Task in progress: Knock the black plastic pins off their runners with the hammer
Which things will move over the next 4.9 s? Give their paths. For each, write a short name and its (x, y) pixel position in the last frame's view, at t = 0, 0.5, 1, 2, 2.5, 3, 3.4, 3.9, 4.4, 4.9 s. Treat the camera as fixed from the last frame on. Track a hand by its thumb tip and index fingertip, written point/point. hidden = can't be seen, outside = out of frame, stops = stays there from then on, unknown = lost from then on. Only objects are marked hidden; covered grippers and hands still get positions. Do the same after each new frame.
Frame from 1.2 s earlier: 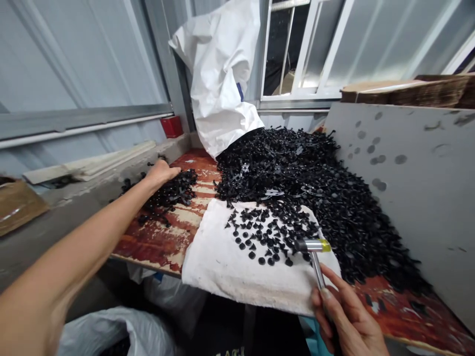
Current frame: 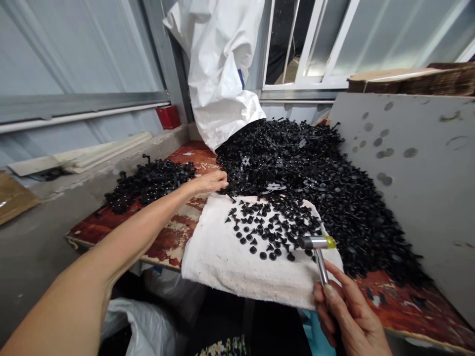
small hammer with yellow and black tips: (324, 277) (326, 282) (327, 286) (326, 284) (272, 252) (272, 251) (276, 248) (278, 247) (275, 248) (316, 273)
black plastic runner: (225, 185) (229, 237) (231, 256) (232, 256) (231, 258) (232, 256) (232, 256) (231, 257) (230, 258) (255, 270)
left hand: (228, 186)/(223, 187) (246, 238)/(237, 232) (246, 244)/(240, 256) (241, 244)/(240, 252) (241, 244)/(239, 253) (243, 248)/(240, 253) (243, 247)/(239, 251) (244, 250)/(239, 253) (242, 249)/(239, 254) (260, 264)/(246, 283)
right hand: (325, 278)/(321, 262) (326, 283)/(320, 261) (327, 284)/(322, 262) (324, 284)/(319, 260) (290, 276)/(270, 249) (291, 275)/(272, 248) (294, 273)/(273, 244) (301, 276)/(274, 245) (298, 278)/(274, 246) (321, 286)/(310, 259)

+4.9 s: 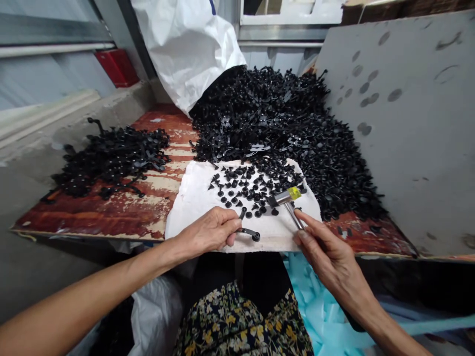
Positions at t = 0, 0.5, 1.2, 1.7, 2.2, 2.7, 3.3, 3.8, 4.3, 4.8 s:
small hammer with yellow and black tips: (297, 222) (297, 220) (297, 221) (273, 211) (288, 200) (281, 202) (283, 217) (308, 240) (299, 249) (318, 246)
black plastic runner: (240, 228) (246, 226) (246, 228) (244, 225) (243, 227) (242, 227) (253, 248) (255, 234) (261, 239) (244, 230)
left hand: (244, 223)/(231, 242) (250, 220)/(238, 237) (251, 220)/(237, 238) (249, 220)/(234, 233) (249, 222)/(235, 233) (250, 223)/(233, 232) (261, 246)/(239, 259) (266, 247)/(257, 245) (279, 229)/(265, 242) (253, 213)/(251, 226)
right hand: (301, 232)/(292, 211) (301, 232)/(292, 212) (301, 233)/(291, 211) (293, 233)/(274, 209) (305, 229)/(285, 199) (300, 227)/(277, 199) (272, 232)/(266, 223) (288, 241)/(289, 250) (282, 252)/(285, 267) (305, 246)/(300, 257)

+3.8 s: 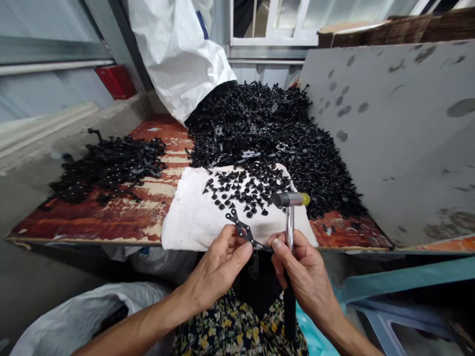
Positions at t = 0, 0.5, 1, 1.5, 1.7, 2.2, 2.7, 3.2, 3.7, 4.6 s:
small hammer with yellow and black tips: (290, 235) (284, 244) (301, 241) (300, 243) (300, 244) (292, 240) (268, 211) (286, 206) (291, 217) (294, 214)
black plastic runner: (244, 232) (250, 237) (236, 230) (237, 229) (236, 230) (236, 231) (235, 228) (233, 230) (239, 241) (242, 216)
left hand: (253, 242)/(247, 243) (264, 226)/(254, 240) (243, 214)/(241, 226) (249, 215)/(243, 228) (246, 214)/(243, 229) (244, 217)/(241, 230) (245, 220)/(236, 224) (245, 218)/(231, 227) (254, 232)/(240, 244) (253, 210)/(245, 219)
right hand: (272, 237)/(276, 247) (269, 248)/(273, 263) (289, 241)/(287, 253) (289, 242)/(286, 256) (289, 243)/(286, 255) (292, 244)/(282, 233) (292, 233)/(271, 206) (296, 235)/(281, 203) (276, 226)/(273, 222) (283, 216)/(279, 220)

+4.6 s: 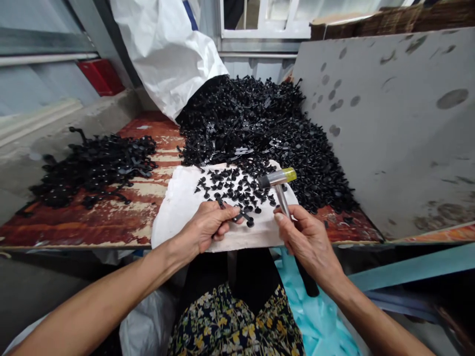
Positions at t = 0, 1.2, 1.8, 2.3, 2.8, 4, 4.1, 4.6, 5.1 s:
small hammer with yellow and black tips: (286, 211) (290, 211) (287, 212) (286, 211) (287, 211) (278, 198) (264, 203) (264, 207) (283, 205)
left hand: (245, 208)/(237, 217) (238, 201)/(233, 205) (240, 203)/(233, 204) (238, 202)/(233, 205) (239, 201)/(233, 204) (238, 203)/(233, 205) (238, 204)/(233, 205) (240, 207)/(235, 210) (126, 122)/(124, 131)
right hand: (275, 213)/(271, 217) (284, 216)/(278, 220) (284, 217)/(277, 223) (284, 217)/(276, 221) (284, 217)/(275, 220) (294, 223)/(273, 196) (291, 224)/(269, 200) (285, 230)/(267, 208) (281, 209)/(279, 199)

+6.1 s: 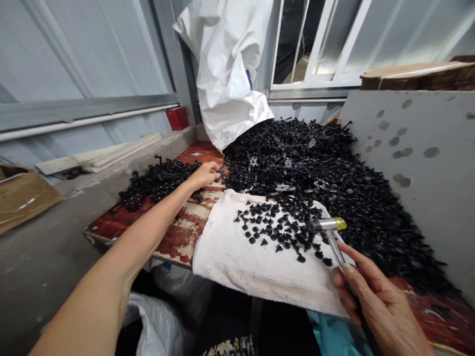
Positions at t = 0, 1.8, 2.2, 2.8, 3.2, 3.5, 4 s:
small hammer with yellow and black tips: (339, 259) hidden (360, 324) (386, 343) (378, 343) (370, 343) (367, 341)
black plastic runner: (221, 173) hidden (321, 286) (299, 263) (300, 268) (298, 251) (290, 259)

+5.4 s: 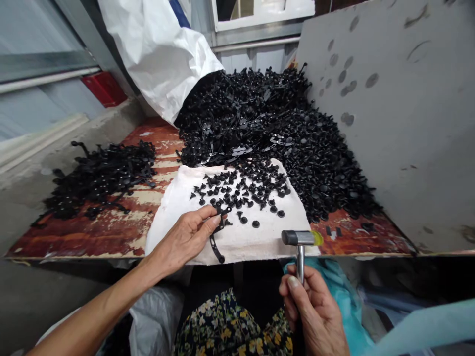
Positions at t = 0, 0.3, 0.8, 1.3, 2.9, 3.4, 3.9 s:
black plastic runner: hidden (217, 226) (220, 226) (225, 221) (220, 221) (203, 219) (214, 227)

